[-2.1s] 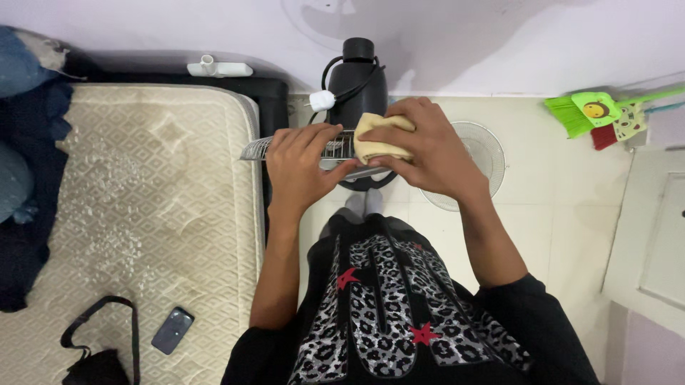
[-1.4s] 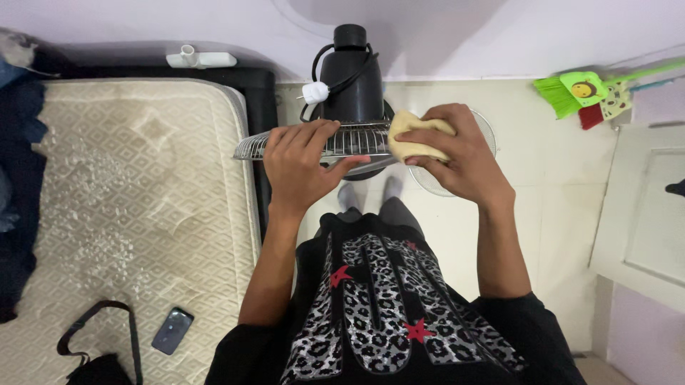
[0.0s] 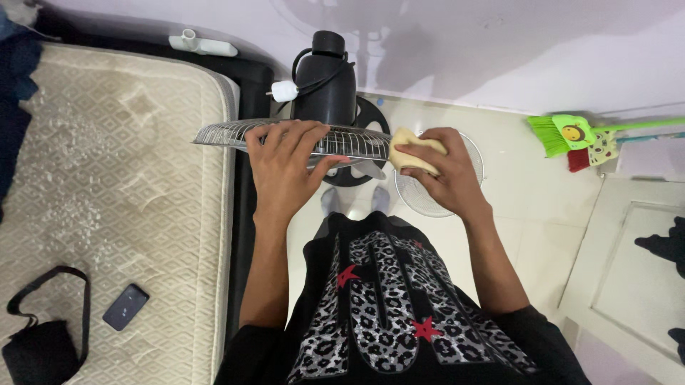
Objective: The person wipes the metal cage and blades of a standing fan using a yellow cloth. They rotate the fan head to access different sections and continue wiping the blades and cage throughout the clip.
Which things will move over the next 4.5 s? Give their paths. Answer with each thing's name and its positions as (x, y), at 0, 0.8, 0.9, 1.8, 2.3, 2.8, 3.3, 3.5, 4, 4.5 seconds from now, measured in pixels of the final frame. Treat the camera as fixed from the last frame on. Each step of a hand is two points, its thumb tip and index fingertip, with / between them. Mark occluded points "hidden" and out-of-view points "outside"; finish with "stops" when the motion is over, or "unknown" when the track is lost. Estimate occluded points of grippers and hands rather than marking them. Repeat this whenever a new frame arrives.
yellow cloth: (413, 152) (370, 143) (377, 143) (362, 145) (400, 150) (371, 146) (406, 149) (377, 142) (398, 149) (403, 151)
standing fan with metal cage and blades: (319, 137) (322, 138) (319, 136) (310, 137) (305, 139) (310, 137) (307, 135) (304, 136) (307, 136) (313, 138)
left hand: (343, 156)/(322, 129) (342, 158)/(321, 131) (344, 157)/(319, 129) (338, 165)/(318, 132) (341, 168)/(316, 115) (339, 167)/(312, 123) (339, 163)/(313, 121) (341, 170)/(322, 127) (339, 161)/(321, 127) (343, 162)/(322, 129)
right hand: (402, 175)/(400, 147) (358, 171)/(356, 138) (366, 172)/(364, 140) (352, 170)/(350, 142) (387, 167)/(391, 144) (357, 174)/(358, 144) (391, 166)/(396, 143) (363, 165)/(363, 136) (382, 170)/(385, 146) (386, 169)/(394, 146)

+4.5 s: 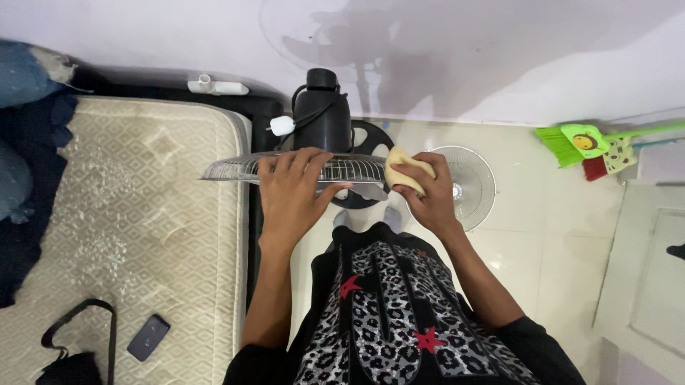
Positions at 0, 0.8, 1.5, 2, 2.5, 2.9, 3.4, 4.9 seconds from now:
yellow cloth: (407, 170) (418, 173) (413, 159) (415, 154) (444, 157) (441, 161) (436, 147) (428, 155)
standing fan with metal cage and blades: (319, 165) (324, 165) (359, 158) (375, 152) (397, 146) (399, 140) (394, 137) (340, 144)
left hand: (348, 184)/(326, 156) (298, 179)/(294, 153) (351, 177)/(347, 150) (375, 166)/(369, 142) (396, 161)/(390, 137) (403, 153)/(398, 129) (398, 149)/(391, 125) (359, 160)/(354, 132)
right hand: (391, 188)/(397, 165) (404, 190)/(407, 170) (393, 183)/(398, 158) (400, 177)/(399, 154) (412, 186)/(431, 156) (415, 179)/(433, 155) (430, 162)/(424, 142) (410, 170)/(423, 145)

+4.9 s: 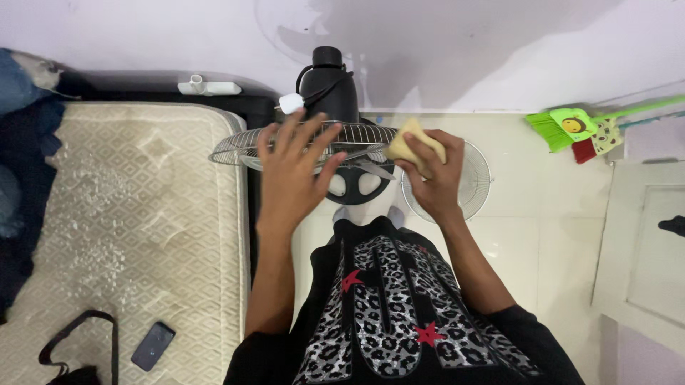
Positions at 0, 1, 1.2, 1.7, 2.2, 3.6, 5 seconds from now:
yellow cloth: (412, 147) (437, 144) (436, 145) (412, 139) (443, 147) (409, 144) (400, 141)
standing fan with metal cage and blades: (323, 139) (329, 141) (329, 139) (327, 139) (328, 141) (309, 141) (312, 140)
left hand: (343, 155)/(336, 127) (350, 140)/(354, 125) (348, 139)/(350, 123) (348, 140)/(353, 124) (349, 138)/(351, 122) (358, 143)/(361, 135) (361, 141)/(361, 133)
right hand: (396, 162)/(407, 136) (421, 152)/(433, 136) (421, 156)/(434, 136) (400, 152)/(406, 134) (425, 154)/(438, 137) (396, 159)/(405, 137) (390, 155)/(397, 134)

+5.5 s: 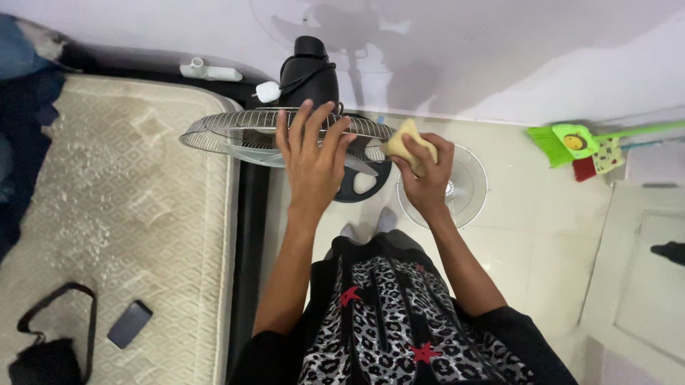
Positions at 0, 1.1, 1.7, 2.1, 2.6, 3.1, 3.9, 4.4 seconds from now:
yellow cloth: (408, 145) (457, 129) (492, 130) (485, 141) (486, 148) (408, 137) (379, 102) (404, 106)
standing fan with metal cage and blades: (298, 132) (301, 127) (301, 127) (301, 127) (298, 120) (304, 116) (309, 107) (309, 106)
left hand: (352, 136)/(346, 123) (389, 166)/(399, 159) (400, 174)/(401, 146) (400, 174)/(401, 154) (397, 171)/(403, 158) (353, 146)/(332, 146) (335, 124)/(335, 113) (335, 124)/(335, 113)
right hand: (392, 158)/(406, 138) (441, 134)/(464, 127) (479, 128)/(515, 121) (474, 139)/(510, 134) (475, 142)/(498, 145) (386, 144)/(403, 143) (368, 112)/(360, 104) (389, 116)/(399, 108)

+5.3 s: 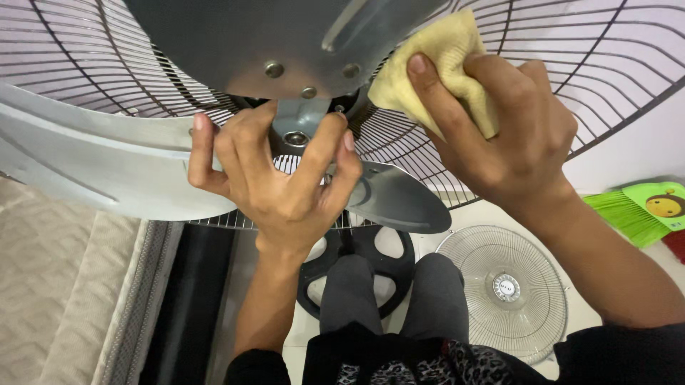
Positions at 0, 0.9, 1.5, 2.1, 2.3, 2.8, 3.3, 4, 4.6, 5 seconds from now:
yellow cloth: (437, 73) (475, 112) (512, 144) (400, 75) (456, 70) (541, 72) (504, 92) (478, 44) (516, 59) (361, 69)
standing fan with metal cage and blades: (298, 128) (290, 121) (276, 121) (279, 123) (276, 122) (273, 120) (272, 114) (276, 120) (259, 109) (250, 113)
left hand: (344, 140)/(337, 117) (336, 130)/(331, 113) (323, 127)/(317, 109) (323, 134)/(322, 112) (321, 135)/(316, 113) (319, 129)/(313, 109) (324, 124)/(316, 101) (318, 126)/(316, 106) (310, 111)/(297, 84) (312, 74)/(281, 45)
right hand: (426, 98)/(419, 61) (473, 124)/(467, 91) (488, 160)/(501, 120) (417, 84)/(379, 59) (460, 87)/(446, 48) (547, 109)/(539, 51) (499, 109)/(491, 74) (504, 67)/(480, 30) (529, 88)/(511, 54) (377, 84)/(334, 62)

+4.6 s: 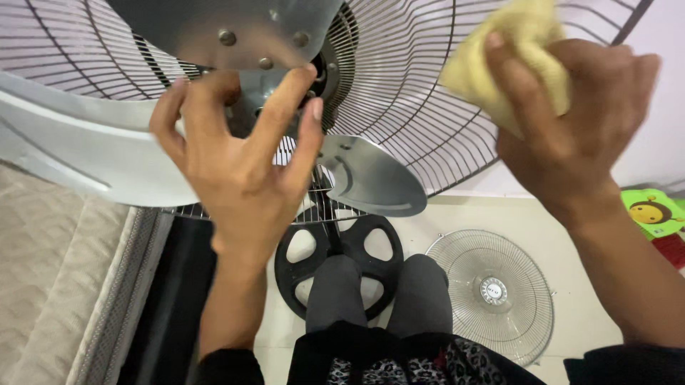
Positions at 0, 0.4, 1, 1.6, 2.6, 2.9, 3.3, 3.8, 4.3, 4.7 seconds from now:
yellow cloth: (507, 62) (361, 67) (533, 31) (366, 48) (460, 131) (438, 94) (399, 63) (454, 72) (484, 104) (473, 105)
standing fan with metal cage and blades: (263, 103) (256, 105) (261, 99) (267, 102) (239, 113) (247, 112) (257, 109) (262, 104) (266, 101) (269, 94)
left hand: (312, 106)/(301, 79) (315, 70)/(288, 40) (308, 79)/(287, 46) (363, 126)/(273, 44) (350, 154)/(308, 108) (384, 163)/(359, 124) (391, 167)/(364, 135) (386, 165)/(363, 136) (376, 162)/(355, 141) (378, 173)/(356, 140)
right hand: (520, 90)/(502, 57) (376, 82)/(336, 60) (542, 65)/(535, 21) (385, 68)/(347, 42) (469, 157)/(455, 110) (428, 109)/(421, 82) (404, 70)/(381, 42) (475, 98)/(449, 58) (492, 122)/(480, 87) (461, 126)/(467, 88)

